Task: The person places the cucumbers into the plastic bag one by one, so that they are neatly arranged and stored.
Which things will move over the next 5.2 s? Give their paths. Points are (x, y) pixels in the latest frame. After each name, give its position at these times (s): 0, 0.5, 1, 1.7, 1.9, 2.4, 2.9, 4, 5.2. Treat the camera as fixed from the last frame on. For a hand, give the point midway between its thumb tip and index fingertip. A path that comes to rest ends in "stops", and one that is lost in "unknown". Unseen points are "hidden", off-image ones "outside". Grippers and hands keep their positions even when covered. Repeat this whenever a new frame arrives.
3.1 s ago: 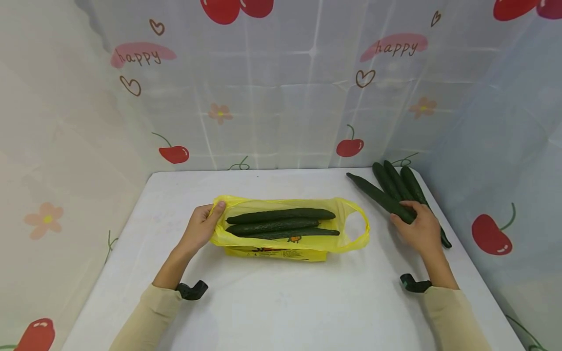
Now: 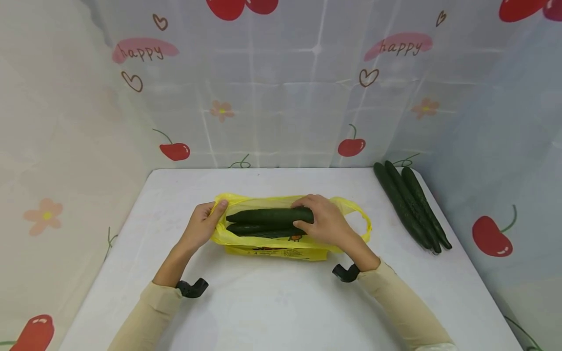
dark green cucumber: (272, 215) (275, 219) (275, 219) (278, 210) (278, 210) stops
right hand: (295, 216) (297, 222) (294, 216) (300, 206) (307, 207) (316, 197) (284, 221) (391, 197) (411, 219)

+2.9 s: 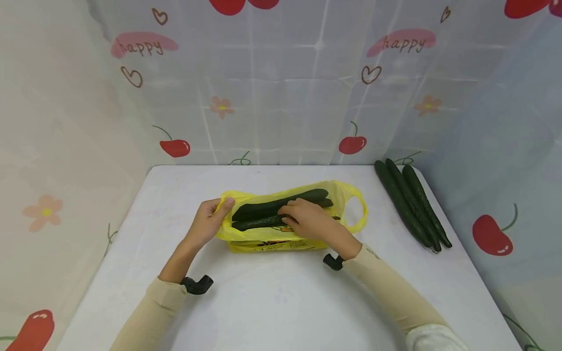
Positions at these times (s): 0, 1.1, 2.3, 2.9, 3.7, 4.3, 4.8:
dark green cucumber: (401, 205) (401, 205) (401, 204) (402, 204) (404, 200) (405, 195) (405, 190)
right hand: (284, 219) (391, 196) (412, 218) (412, 218) (417, 209) (420, 207) (423, 206)

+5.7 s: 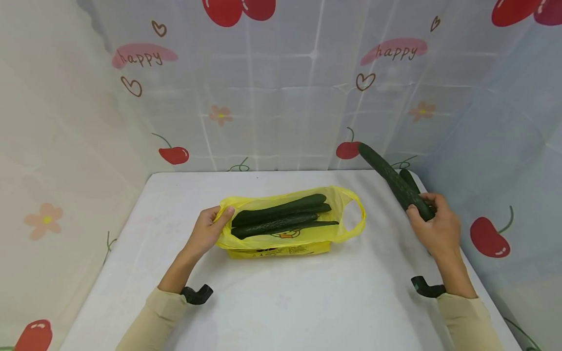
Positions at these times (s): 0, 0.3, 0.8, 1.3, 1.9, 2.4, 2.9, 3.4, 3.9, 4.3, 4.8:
dark green cucumber: (396, 181) (389, 180) (379, 181) (363, 186) (339, 198) (323, 211) (300, 221) (281, 222) stops
right hand: (419, 202) (415, 201) (407, 202) (396, 204) (374, 211) (359, 221) (333, 222) (309, 218) (310, 214) (311, 213) (286, 222)

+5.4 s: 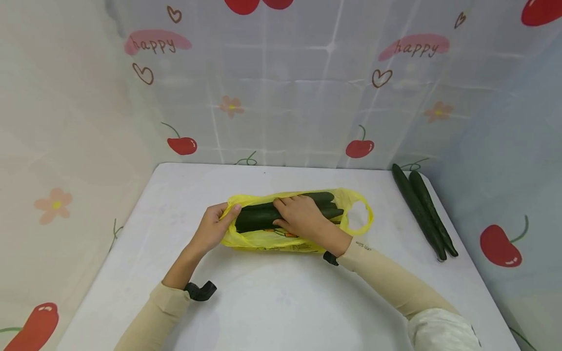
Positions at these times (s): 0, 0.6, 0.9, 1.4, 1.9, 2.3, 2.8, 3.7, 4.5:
right hand: (278, 216) (290, 221) (298, 239) (318, 230) (379, 205) (420, 206) (427, 218) (426, 214) (434, 213)

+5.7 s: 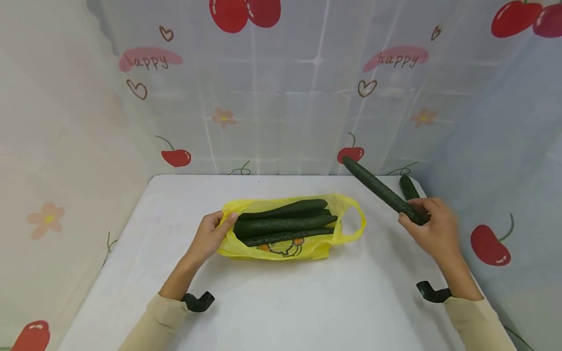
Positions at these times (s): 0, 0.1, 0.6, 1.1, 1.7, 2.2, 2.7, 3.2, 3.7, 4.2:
dark green cucumber: (385, 193) (380, 193) (357, 208) (327, 222) (286, 228) (278, 231) (281, 235) (285, 231) stops
right hand: (408, 211) (404, 212) (385, 224) (356, 231) (318, 231) (300, 230) (299, 235) (309, 229) (318, 227) (323, 232)

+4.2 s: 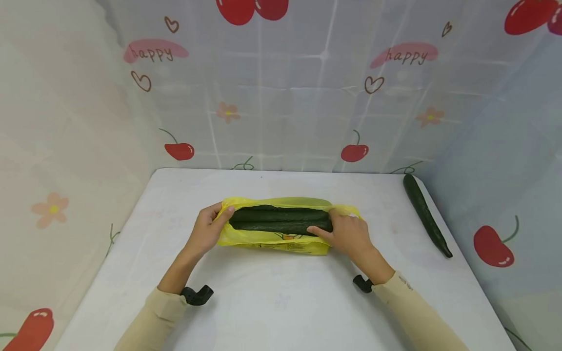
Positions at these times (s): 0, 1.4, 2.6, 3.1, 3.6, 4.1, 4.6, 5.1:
right hand: (325, 229) (334, 218) (421, 209) (430, 216) stops

